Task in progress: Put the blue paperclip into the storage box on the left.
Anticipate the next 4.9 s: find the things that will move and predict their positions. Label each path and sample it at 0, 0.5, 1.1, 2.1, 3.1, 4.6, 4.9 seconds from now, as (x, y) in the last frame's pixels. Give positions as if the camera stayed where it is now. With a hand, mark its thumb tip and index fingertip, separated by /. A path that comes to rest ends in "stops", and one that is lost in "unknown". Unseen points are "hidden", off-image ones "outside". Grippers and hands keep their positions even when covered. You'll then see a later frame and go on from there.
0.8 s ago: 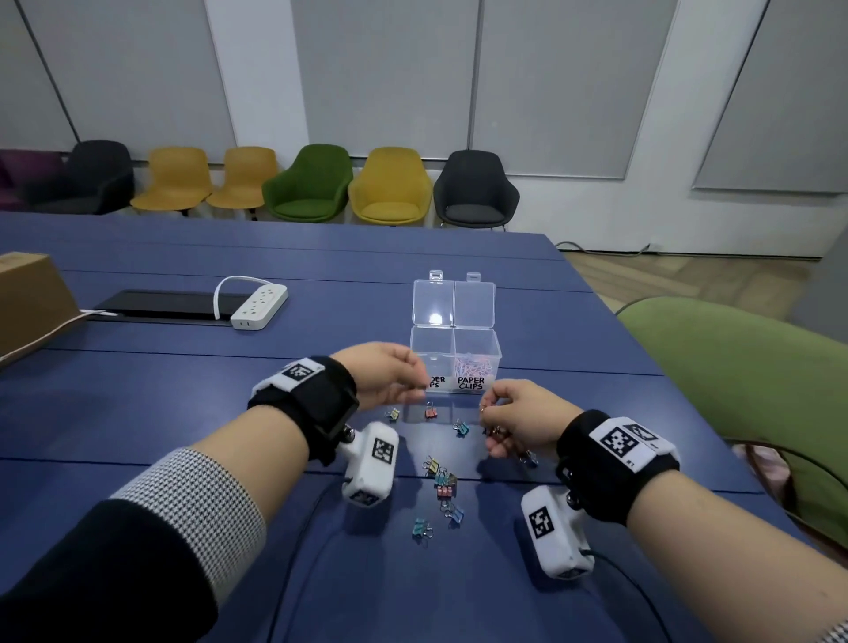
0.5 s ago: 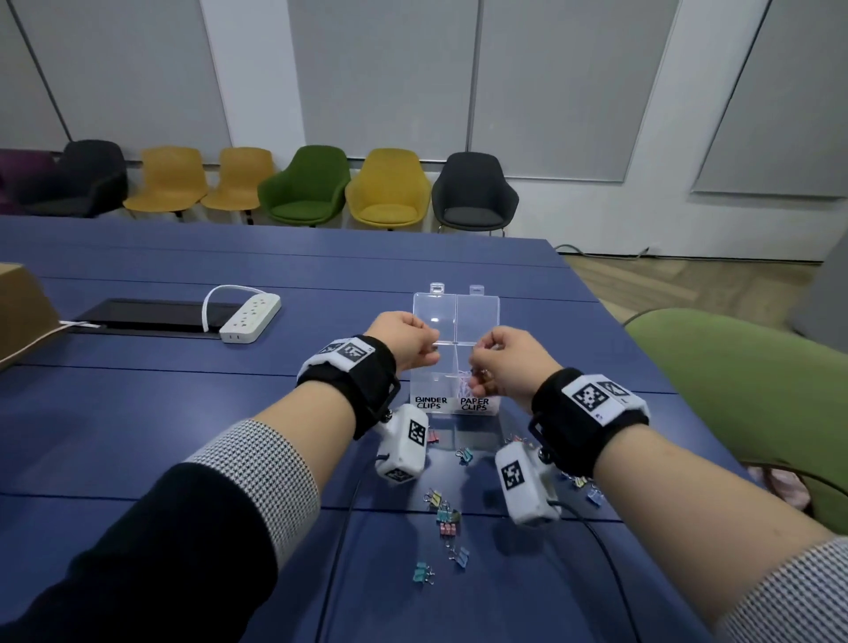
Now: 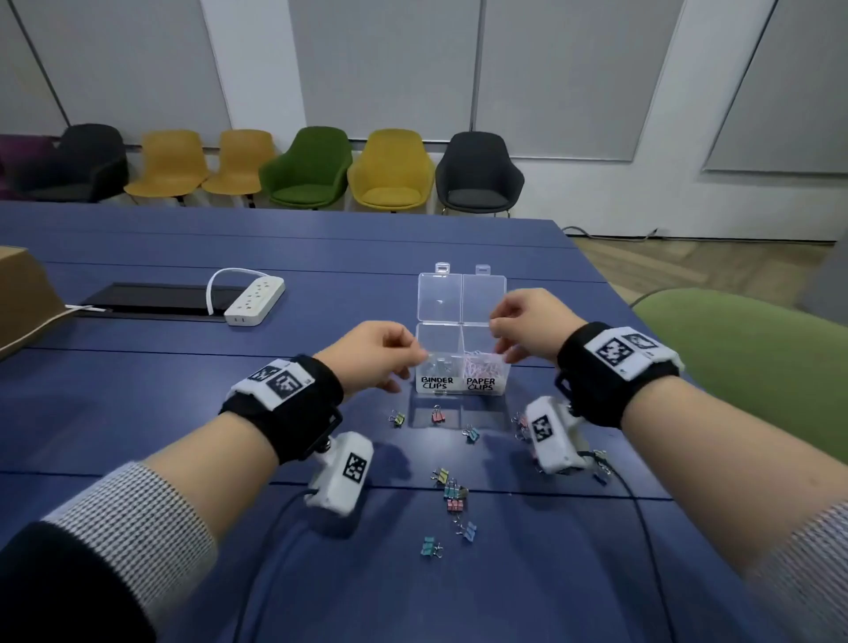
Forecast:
teal binder clip: (472, 434) (472, 434) (472, 434) (472, 434) (472, 434) (447, 455) (444, 456)
yellow binder clip: (441, 476) (441, 476) hidden (398, 447) hidden hidden hidden
left hand: (426, 354)/(418, 358) (443, 553)/(464, 471) (449, 484)/(449, 471) (423, 438)/(417, 440) (389, 317)/(402, 317) (443, 454)/(444, 446) (438, 452)/(436, 446)
right hand: (496, 326)/(492, 327) (547, 488)/(567, 448) (499, 483)/(489, 467) (488, 476)/(489, 473) (446, 309)/(449, 293) (517, 472)/(504, 461) (520, 456)/(516, 441)

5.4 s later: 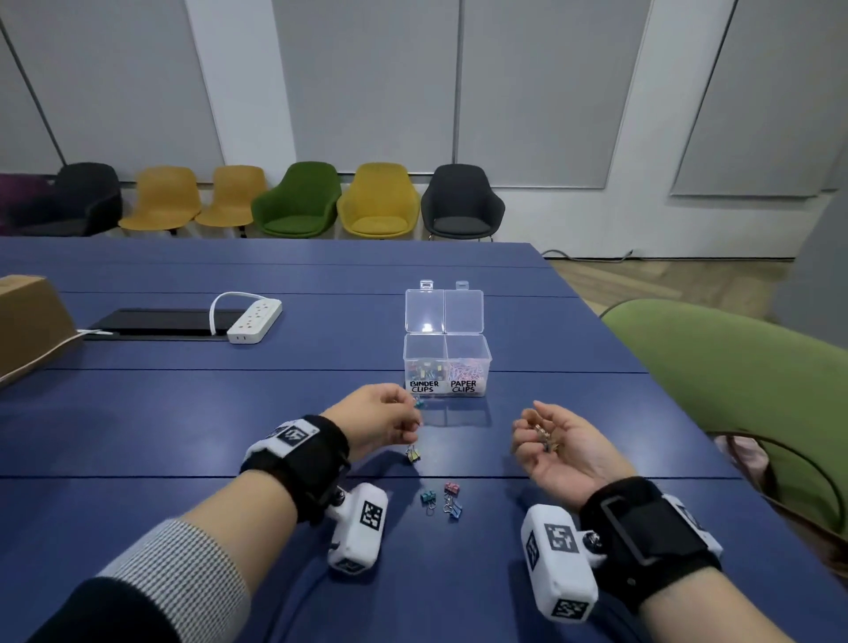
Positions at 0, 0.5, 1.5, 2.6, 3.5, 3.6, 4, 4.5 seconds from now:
blue binder clip: (454, 509) (454, 509) (454, 509) hidden hidden hidden (510, 426) hidden
pink binder clip: (452, 488) (452, 488) hidden hidden hidden hidden (385, 424) hidden
teal binder clip: (417, 403) (391, 427) hidden hidden hidden hidden hidden hidden
left hand: (417, 420)/(413, 410) (390, 413)/(400, 413) (417, 454)/(409, 447) (440, 477)/(439, 470) (370, 468)/(388, 468) (370, 459)/(387, 449) (396, 406)/(389, 422) (396, 384)/(396, 384)
right hand: (539, 410)/(531, 413) (516, 468)/(519, 423) (449, 482)/(452, 465) (495, 490)/(504, 481) (502, 483)/(514, 488) (496, 464)/(501, 474) (491, 413)/(497, 408) (529, 426)/(517, 424)

